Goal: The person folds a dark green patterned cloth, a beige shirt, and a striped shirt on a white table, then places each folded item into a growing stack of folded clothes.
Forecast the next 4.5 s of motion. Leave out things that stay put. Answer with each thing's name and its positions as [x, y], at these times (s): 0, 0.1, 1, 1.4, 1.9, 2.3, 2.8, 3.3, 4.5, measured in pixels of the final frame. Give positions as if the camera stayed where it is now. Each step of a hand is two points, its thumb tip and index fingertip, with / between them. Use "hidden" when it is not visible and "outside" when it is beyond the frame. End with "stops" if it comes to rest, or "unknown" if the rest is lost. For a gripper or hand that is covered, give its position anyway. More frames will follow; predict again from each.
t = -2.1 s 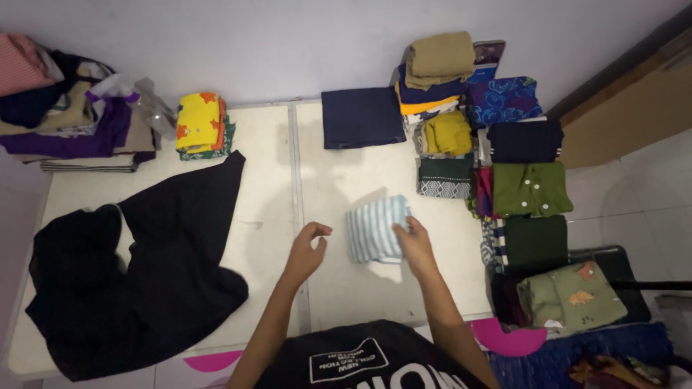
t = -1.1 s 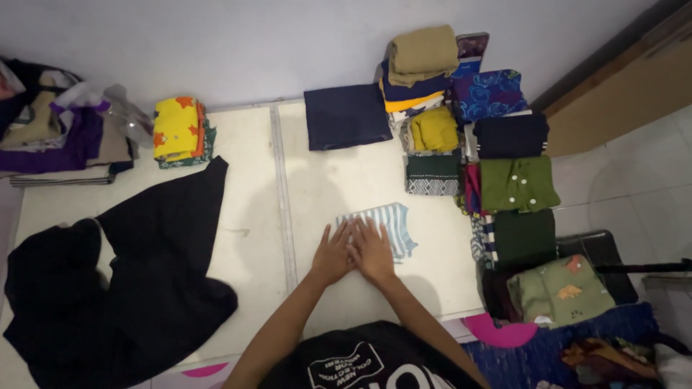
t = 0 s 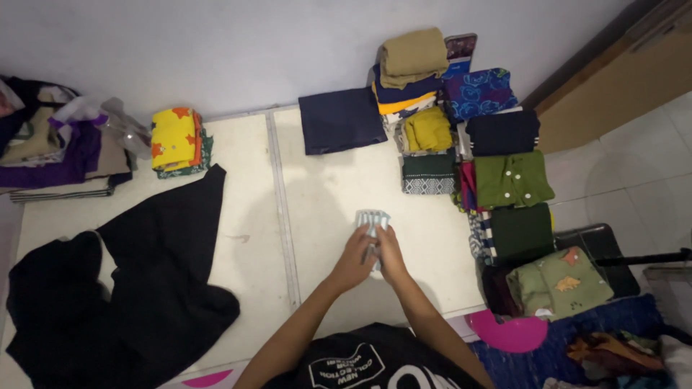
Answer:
light blue and white striped shirt: [373, 238] [374, 236] [374, 239] [371, 239] [371, 241] [376, 250] [383, 255] [352, 238] [360, 246]
left hand: [376, 255]/[377, 241] [379, 258]/[379, 235] [390, 286]/[379, 243] [380, 295]/[384, 259] [362, 297]/[364, 266] [360, 295]/[361, 266] [356, 288]/[356, 263] [313, 254]/[344, 244] [347, 259]/[343, 252]
right hand: [376, 222]/[381, 221] [381, 223]/[380, 223] [352, 240]/[350, 224] [366, 212]/[363, 197] [362, 225]/[370, 209] [382, 233]/[396, 226] [390, 240]/[397, 239] [376, 224]/[373, 223] [393, 234]/[364, 233]

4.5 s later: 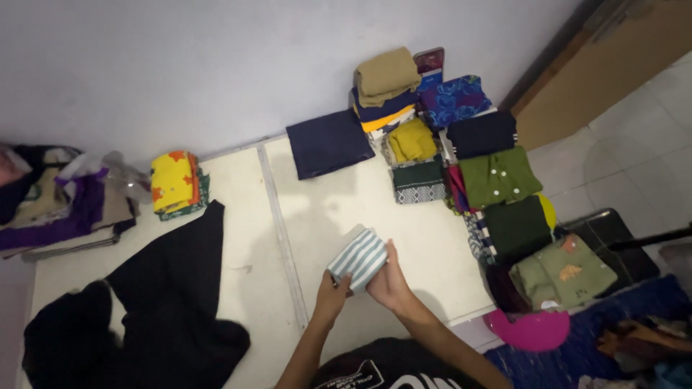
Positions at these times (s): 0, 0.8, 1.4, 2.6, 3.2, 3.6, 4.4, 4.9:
light blue and white striped shirt: [359, 260] [443, 247] [393, 247] [339, 147] [334, 118] [340, 124] [343, 125] [346, 126]
left hand: [348, 275]/[344, 269] [347, 294]/[344, 274] [345, 295]/[344, 275] [347, 297]/[342, 280] [347, 300]/[343, 284] [346, 300]/[343, 285] [343, 295]/[339, 278] [343, 294]/[338, 275]
right hand: [388, 245]/[361, 248] [453, 245]/[448, 243] [407, 245]/[402, 244] [350, 150]/[348, 145] [346, 124]/[349, 111] [349, 139]/[349, 122] [323, 141]/[332, 114] [369, 218]/[369, 205]

